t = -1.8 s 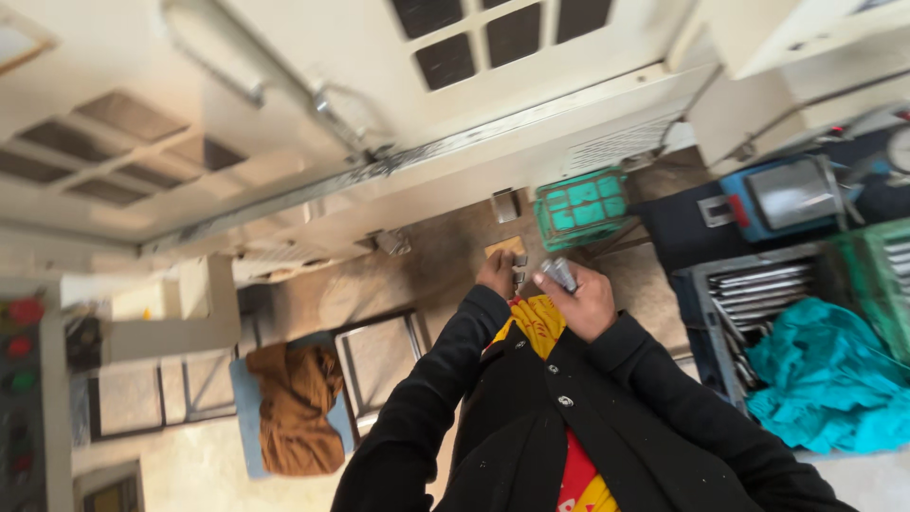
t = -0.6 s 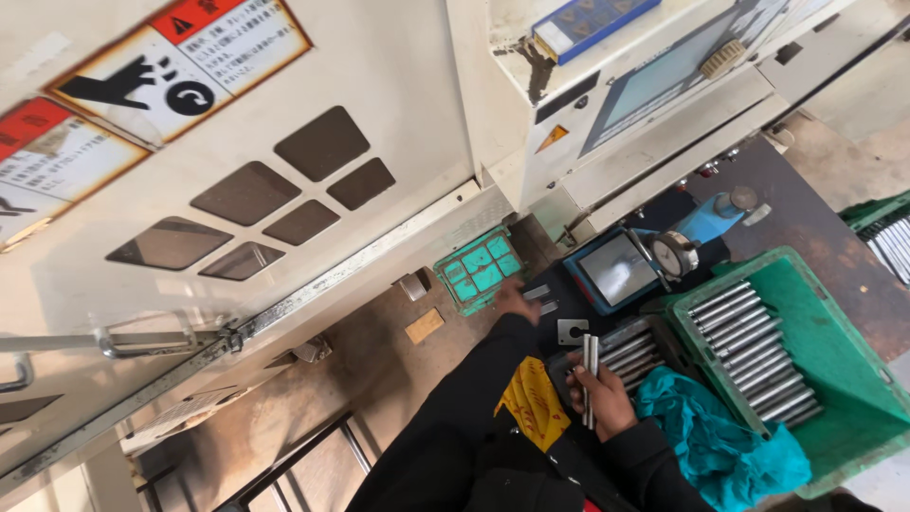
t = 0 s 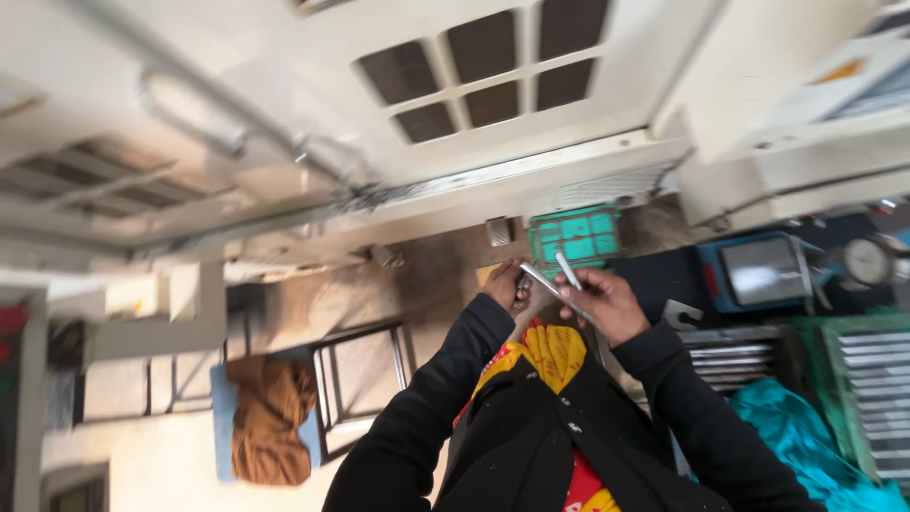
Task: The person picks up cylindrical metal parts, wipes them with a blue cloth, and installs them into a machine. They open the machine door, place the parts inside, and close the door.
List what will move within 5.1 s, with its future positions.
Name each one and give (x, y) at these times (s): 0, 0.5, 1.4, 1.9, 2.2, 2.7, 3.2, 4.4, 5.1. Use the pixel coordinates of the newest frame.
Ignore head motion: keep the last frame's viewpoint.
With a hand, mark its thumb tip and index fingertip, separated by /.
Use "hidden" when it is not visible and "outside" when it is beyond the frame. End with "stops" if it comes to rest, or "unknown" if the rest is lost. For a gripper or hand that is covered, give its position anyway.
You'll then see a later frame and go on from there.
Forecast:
pair of steel rods: (560, 284) (489, 289) (482, 312) (496, 312) (490, 308) (497, 320) (500, 297) (496, 305) (549, 314)
rectangular U-shaped metal gauge: (522, 286) (405, 333) (358, 365) (343, 380) (374, 366) (407, 351) (429, 342) (400, 361) (478, 342)
left hand: (517, 262)/(529, 266) (479, 274)/(491, 279) (474, 278)/(492, 287) (465, 295)/(493, 284) (467, 303)/(486, 296) (487, 302)/(496, 292) (475, 303)/(482, 293) (483, 304)/(496, 288) (460, 309)/(471, 285)
right hand: (570, 295)/(564, 287) (496, 305)/(495, 297) (467, 334)/(481, 319) (493, 307)/(495, 331) (491, 320)/(501, 307) (493, 333)/(483, 321) (500, 311)/(490, 299) (488, 331)/(491, 318) (532, 345)/(529, 329)

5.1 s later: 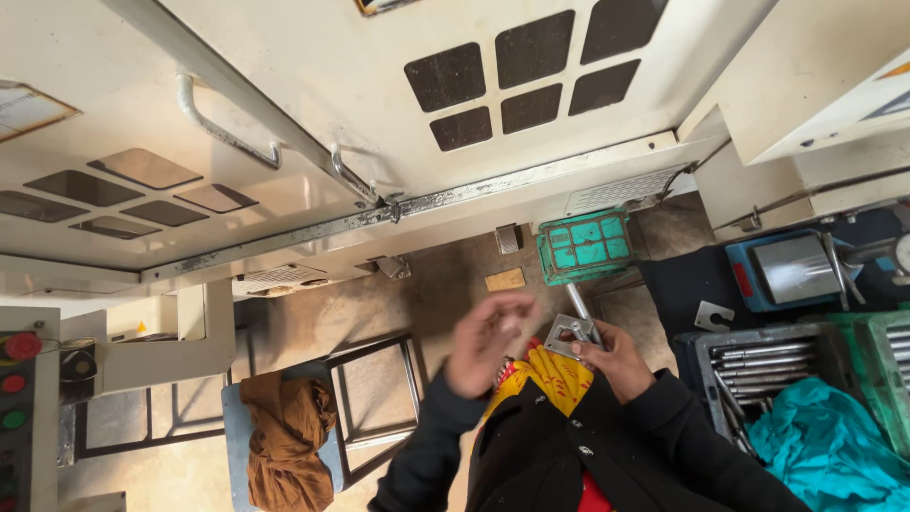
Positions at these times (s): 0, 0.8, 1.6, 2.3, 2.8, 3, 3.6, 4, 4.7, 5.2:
pair of steel rods: (584, 316) (594, 325) (546, 328) (552, 324) (544, 332) (530, 336) (497, 356) (491, 349) (576, 337) (691, 344)
rectangular U-shaped metal gauge: (566, 336) (579, 344) (530, 348) (494, 348) (454, 371) (446, 367) (433, 372) (477, 370) (524, 368) (637, 370)
left hand: (513, 314)/(521, 289) (500, 335)/(519, 318) (529, 311)/(546, 315) (539, 333)/(534, 324) (514, 348)/(512, 330) (512, 339)/(520, 328) (486, 330)/(497, 329) (474, 327)/(489, 334) (526, 330)/(535, 311) (593, 341)/(606, 327)
right hand: (572, 348)/(565, 333) (573, 359)/(568, 342) (546, 349)/(546, 346) (552, 352)/(536, 304) (549, 365)/(547, 276) (539, 368)/(538, 276) (512, 372)/(497, 313) (511, 355)/(505, 330) (577, 342)/(567, 347) (694, 370)/(693, 366)

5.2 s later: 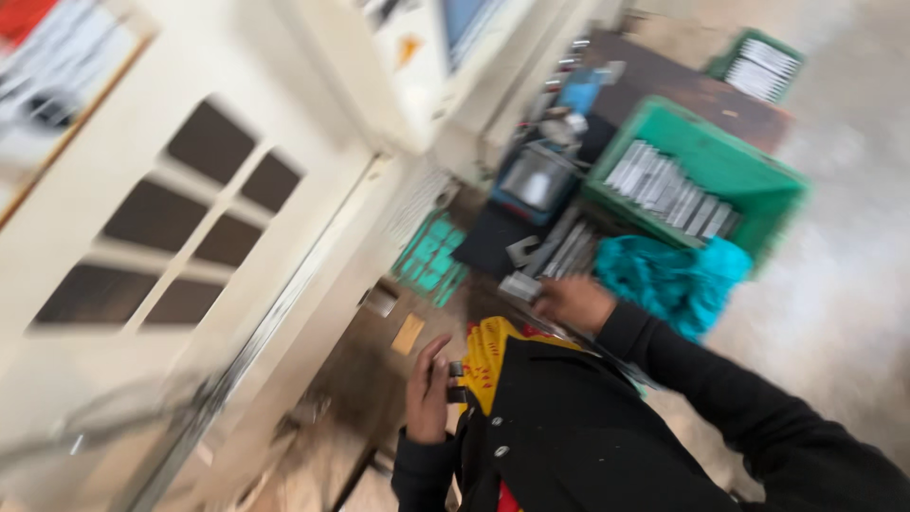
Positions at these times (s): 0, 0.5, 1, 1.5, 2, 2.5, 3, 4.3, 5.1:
pair of steel rods: (529, 290) (675, 223) (671, 210) (668, 207) (683, 194) hidden hidden hidden hidden
rectangular U-shaped metal gauge: (456, 381) (479, 359) (461, 315) (475, 284) (495, 260) (497, 264) hidden hidden hidden
turquoise blue cloth: (671, 282) (671, 282) (671, 282) (671, 282) (671, 282) (644, 296) (463, 335) (278, 507) (20, 506)
left hand: (441, 361)/(447, 338) (449, 362)/(452, 342) (437, 318)/(441, 308) (459, 285)/(457, 277) (481, 273)/(481, 261) (475, 404)/(474, 395) (512, 321)/(508, 312) (205, 441)/(223, 397) outside/(50, 471)
right hand: (544, 310)/(543, 305) (674, 209)/(672, 211) (673, 200)/(679, 178) (667, 212)/(663, 180) (679, 180)/(684, 165) (585, 322)/(579, 287) (470, 372)/(445, 345) (272, 436)/(239, 428) outside

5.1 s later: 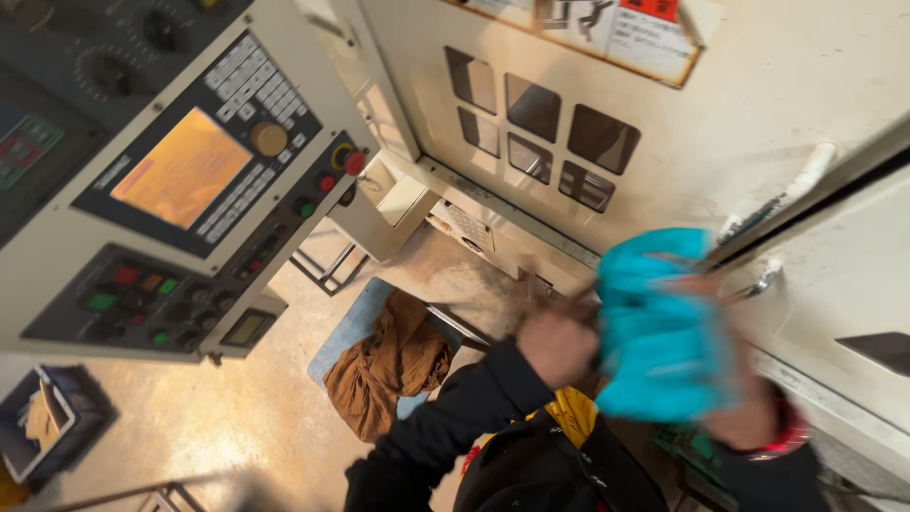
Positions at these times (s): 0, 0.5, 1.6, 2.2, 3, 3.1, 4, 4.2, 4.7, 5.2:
turquoise blue cloth: (661, 327) (621, 397) (663, 476) (488, 346) (339, 337) stops
cream sliding machine door with windows: (583, 121) (583, 121) (583, 121) (583, 121) (583, 121) (583, 121) (585, 107) (585, 111) (527, 91) (443, 65)
left hand: (575, 317)/(605, 280) (634, 410)/(659, 371) (593, 371)/(635, 408) (505, 370)/(494, 321) (522, 417)/(529, 386) (529, 408)/(534, 386) (715, 232)/(719, 189) (741, 212)/(736, 207) (651, 186)/(655, 176) (539, 124)/(540, 128)
right hand: (635, 362)/(637, 306) (621, 363)/(596, 342) (651, 450)/(645, 402) (615, 360)/(627, 311) (771, 258)/(781, 246) (777, 259)/(788, 245) (726, 249)/(743, 237) (731, 242)/(741, 238) (746, 250)/(755, 234) (750, 250)/(761, 236)

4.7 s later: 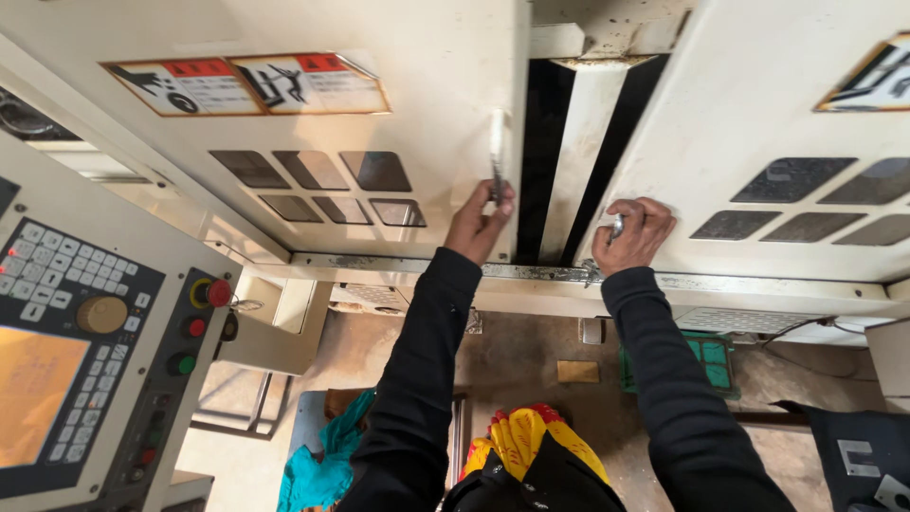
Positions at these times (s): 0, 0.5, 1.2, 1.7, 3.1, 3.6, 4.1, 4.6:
cream sliding machine door with windows: (363, 156) (271, 154) (258, 184) (252, 192) (239, 185) (226, 159) (231, 90) (269, 10)
left hand: (512, 204)/(513, 193) (390, 181)/(394, 182) (310, 161)/(285, 144) (306, 157)/(280, 147) (307, 154)/(290, 140) (297, 150)/(306, 143) (322, 159)/(334, 155) (364, 180)/(372, 179)
right hand: (615, 227)/(616, 212) (619, 226)/(621, 212) (636, 230)/(633, 217) (651, 227)/(649, 211) (657, 229)/(657, 213) (667, 229)/(659, 214) (497, 223)/(493, 215) (413, 72)/(400, 71)

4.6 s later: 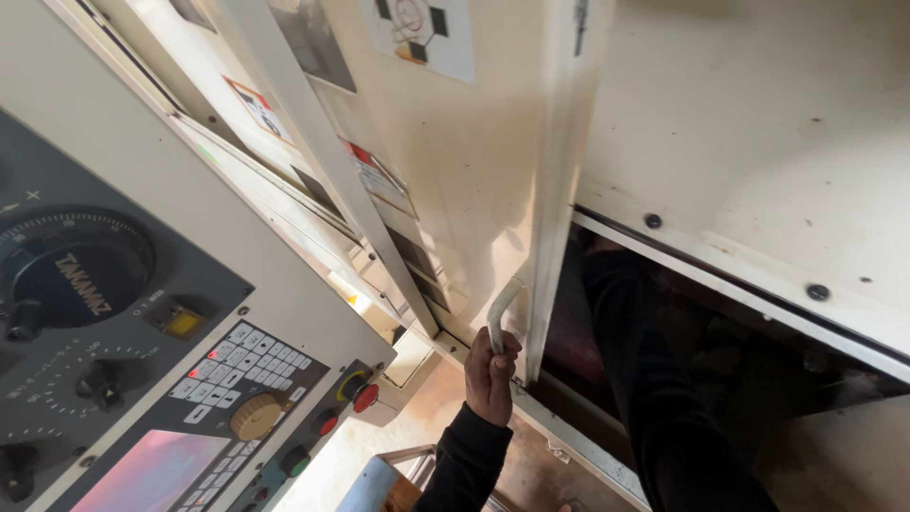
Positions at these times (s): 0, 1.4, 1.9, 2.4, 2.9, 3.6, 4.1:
cream sliding machine door with windows: (448, 199) (236, 398) stops
left hand: (498, 356)/(513, 345) outside outside outside outside outside outside
right hand: (602, 210)/(590, 206) outside outside outside outside outside outside

